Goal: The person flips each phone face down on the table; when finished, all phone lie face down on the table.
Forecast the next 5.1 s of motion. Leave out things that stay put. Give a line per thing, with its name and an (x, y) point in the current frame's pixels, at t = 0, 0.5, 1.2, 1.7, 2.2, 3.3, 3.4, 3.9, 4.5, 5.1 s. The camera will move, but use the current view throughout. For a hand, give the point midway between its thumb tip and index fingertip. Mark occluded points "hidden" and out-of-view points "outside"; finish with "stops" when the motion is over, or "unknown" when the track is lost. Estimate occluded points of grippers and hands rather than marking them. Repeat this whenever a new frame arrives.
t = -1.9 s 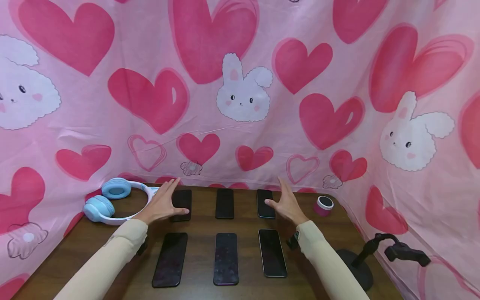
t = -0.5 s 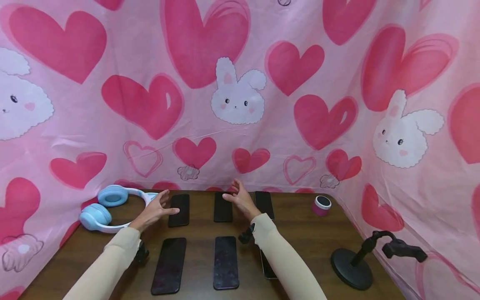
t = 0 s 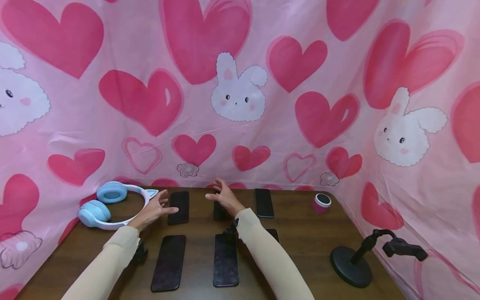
left hand: (170, 201) (171, 204) (171, 206) (171, 206) (171, 205) (173, 198) (174, 197) (177, 196) (180, 202) (179, 206)
right hand: (209, 188) (197, 199) (184, 205) (181, 206) (181, 208) (181, 204) (180, 204) (179, 201) (181, 200) (185, 202)

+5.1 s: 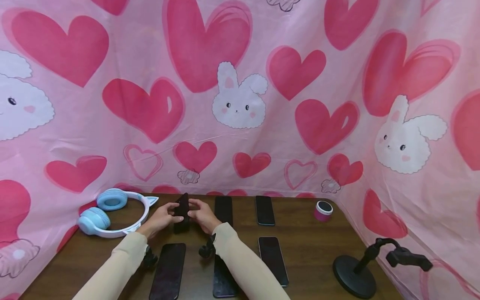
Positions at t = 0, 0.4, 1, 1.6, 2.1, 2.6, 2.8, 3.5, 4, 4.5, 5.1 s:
left hand: (179, 213) (179, 214) (177, 212) (177, 211) (177, 211) (187, 201) (202, 196) (220, 199) (219, 207) stops
right hand: (185, 209) (188, 211) (187, 213) (184, 214) (184, 214) (195, 205) (209, 198) (229, 196) (231, 205) (228, 207) (228, 208)

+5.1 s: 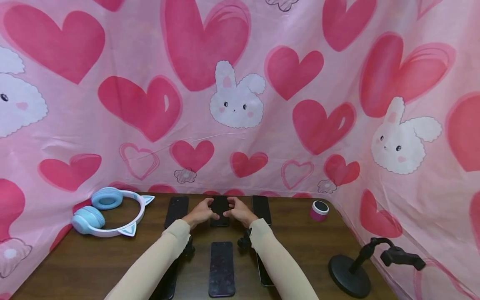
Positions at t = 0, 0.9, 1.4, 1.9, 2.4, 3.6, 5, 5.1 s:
left hand: (215, 210) (214, 207) (214, 203) (217, 199) (218, 202) (219, 207) stops

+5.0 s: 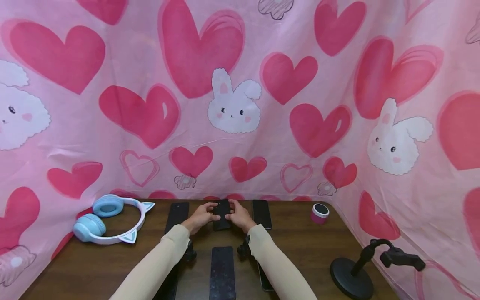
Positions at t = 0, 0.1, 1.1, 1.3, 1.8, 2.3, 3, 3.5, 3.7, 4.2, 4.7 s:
left hand: (217, 213) (218, 213) (221, 212) (225, 210) (244, 206) (263, 210) (261, 218) (260, 217) (259, 214) (260, 207) (262, 211)
right hand: (226, 210) (226, 211) (227, 212) (230, 209) (247, 202) (262, 202) (266, 212) (266, 212) (265, 212) (261, 210) (262, 206)

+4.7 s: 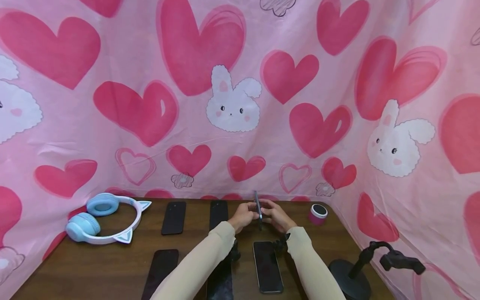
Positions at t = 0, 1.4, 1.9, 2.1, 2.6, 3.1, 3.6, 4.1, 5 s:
left hand: (260, 212) (258, 216) (257, 217) (257, 218) (256, 217) (243, 212) (200, 228) (162, 260) (151, 276)
right hand: (260, 206) (265, 211) (265, 213) (265, 213) (265, 211) (262, 205) (224, 221) (185, 263) (168, 283)

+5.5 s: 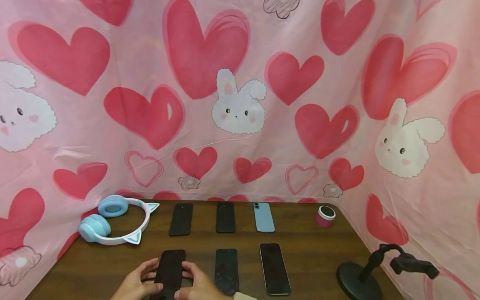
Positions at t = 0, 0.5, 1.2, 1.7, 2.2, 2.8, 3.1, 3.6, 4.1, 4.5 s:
left hand: (157, 275) (157, 274) (163, 266) (168, 272) (171, 273) (172, 274) (168, 276) (162, 276) (159, 273) (157, 273)
right hand: (175, 283) (174, 283) (170, 280) (170, 270) (175, 271) (177, 272) (179, 274) (175, 279) stops

